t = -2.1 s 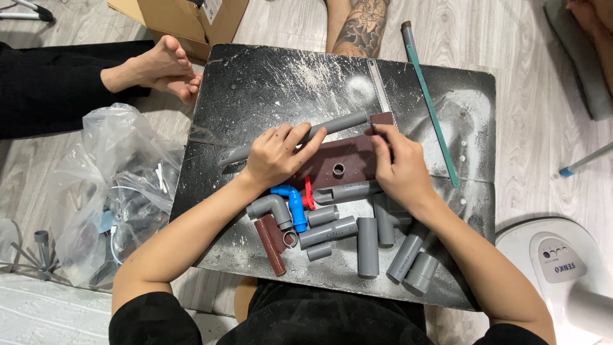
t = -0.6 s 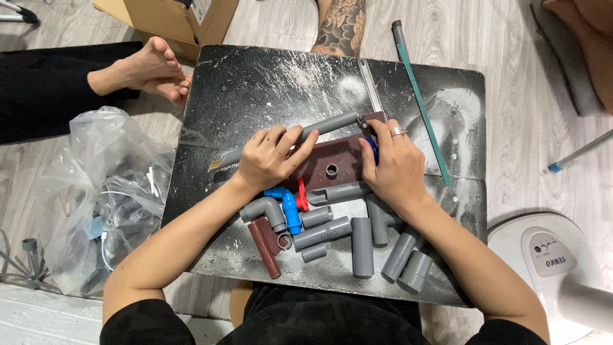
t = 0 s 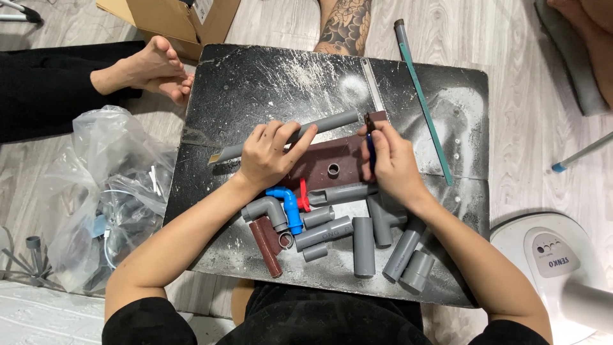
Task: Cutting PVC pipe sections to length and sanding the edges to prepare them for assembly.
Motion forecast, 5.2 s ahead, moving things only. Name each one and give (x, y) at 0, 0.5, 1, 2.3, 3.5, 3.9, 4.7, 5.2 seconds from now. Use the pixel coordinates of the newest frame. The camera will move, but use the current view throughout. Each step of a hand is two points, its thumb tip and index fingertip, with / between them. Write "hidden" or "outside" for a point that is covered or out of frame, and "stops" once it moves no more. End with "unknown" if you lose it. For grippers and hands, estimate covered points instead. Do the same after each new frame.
right hand: (375, 132)/(359, 134) (366, 138)/(365, 127) stops

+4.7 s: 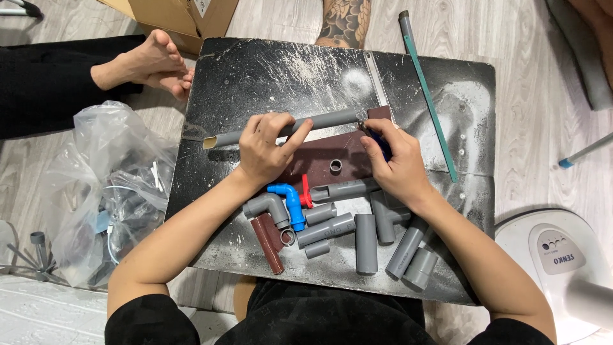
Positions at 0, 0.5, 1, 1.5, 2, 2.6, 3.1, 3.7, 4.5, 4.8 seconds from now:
long gray PVC pipe with angled tip: (281, 129) (281, 129) (282, 129) (281, 129) (280, 129) (281, 130) (281, 130) (282, 129) (279, 117) (285, 117)
blue-handled cutting pliers: (377, 139) (379, 141) (379, 139) (378, 138) (381, 140) (379, 138) (377, 139) (379, 138) (382, 145) (369, 159)
right hand: (364, 136)/(362, 128) (366, 135)/(360, 129) (364, 135)/(360, 131) (364, 136)/(361, 129) (365, 133)/(359, 132) (365, 134)/(362, 128) (360, 134)/(360, 129) (364, 134)/(363, 128) (365, 137)/(370, 119) (353, 159)/(354, 133)

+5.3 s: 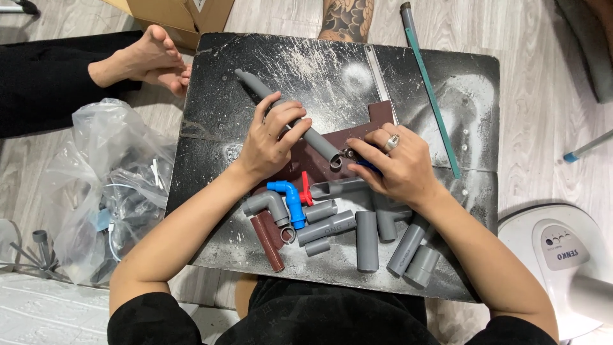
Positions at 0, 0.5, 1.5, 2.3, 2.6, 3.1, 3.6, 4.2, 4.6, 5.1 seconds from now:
long gray PVC pipe with angled tip: (288, 114) (288, 116) (295, 119) (296, 118) (296, 117) (296, 118) (289, 113) (288, 104) (293, 110) (281, 103)
blue-handled cutting pliers: (363, 161) (363, 165) (364, 165) (363, 163) (363, 163) (366, 163) (363, 167) (354, 174) (355, 176) (361, 171)
left hand: (288, 120)/(313, 117) (292, 125)/(316, 124) (298, 127)/(318, 125) (299, 127)/(313, 124) (297, 126)/(312, 125) (300, 124)/(310, 124) (301, 123)/(314, 122) (301, 123)/(318, 129) (304, 123)/(318, 130) (292, 116)/(310, 114)
right hand: (349, 160)/(349, 138) (350, 165)/(350, 148) (349, 169)/(350, 149) (348, 166)/(347, 144) (350, 166)/(350, 147) (354, 166)/(346, 154) (345, 168)/(345, 147) (342, 175)/(343, 157) (344, 177)/(346, 161) (346, 174)/(349, 156)

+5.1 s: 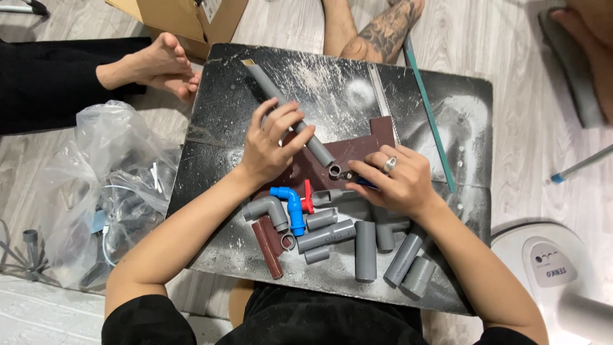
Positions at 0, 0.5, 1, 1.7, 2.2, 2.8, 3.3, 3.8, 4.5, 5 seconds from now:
long gray PVC pipe with angled tip: (288, 113) (295, 119) stops
blue-handled cutting pliers: (363, 180) (367, 172) (365, 170) (367, 169) (365, 172) (365, 171) (368, 171) (364, 170) (370, 168) (366, 171)
right hand: (349, 183)/(352, 166) (349, 174)/(353, 151) (349, 170)/(353, 147) (351, 169)/(355, 150) (350, 173)/(353, 150) (350, 170)/(353, 149) (357, 171)/(356, 152) (350, 171)/(354, 150) (358, 170)/(357, 150) (349, 172)/(353, 151)

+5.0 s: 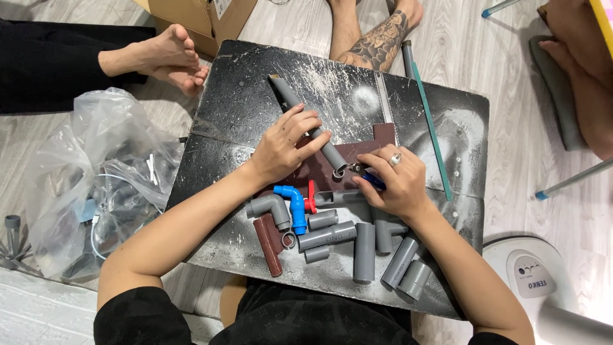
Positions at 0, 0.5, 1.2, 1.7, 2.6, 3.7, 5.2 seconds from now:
long gray PVC pipe with angled tip: (307, 122) (307, 123) (309, 124) (298, 131) (292, 142) (291, 133) (291, 134)
blue-handled cutting pliers: (371, 175) (371, 177) (371, 175) (384, 164) (385, 159) (389, 158) (430, 164)
left hand: (316, 132)/(332, 132) (316, 133)/(332, 133) (316, 135)/(335, 134) (314, 136)/(333, 134) (304, 136)/(334, 131) (317, 132)/(332, 114) (334, 176)/(336, 167)
right hand: (354, 176)/(359, 156) (355, 173)/(359, 156) (357, 174)/(360, 159) (366, 166)/(370, 148) (363, 152)/(373, 142) (375, 154)/(382, 143) (370, 159)/(369, 154)

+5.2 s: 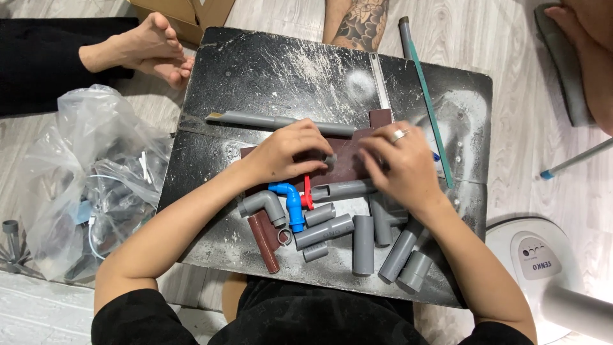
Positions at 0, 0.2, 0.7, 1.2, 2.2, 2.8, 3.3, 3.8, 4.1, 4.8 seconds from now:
blue-handled cutting pliers: (433, 155) (433, 155) (396, 144) (401, 143) (349, 163) stops
short gray PVC ring: (329, 160) (330, 154) (323, 141) (326, 144) (322, 145) stops
left hand: (328, 165)/(330, 156) (327, 163)/(328, 148) (325, 152)/(331, 138) (328, 155)/(328, 133) (324, 157)/(323, 139) stops
right hand: (365, 146)/(364, 140) (353, 158)/(349, 153) (391, 148)/(391, 129) (404, 156)/(407, 133) (347, 170)/(343, 153) (347, 170)/(338, 160) (346, 171)/(337, 165) (347, 168)/(339, 167) (348, 168)/(342, 161) (346, 170)/(339, 160)

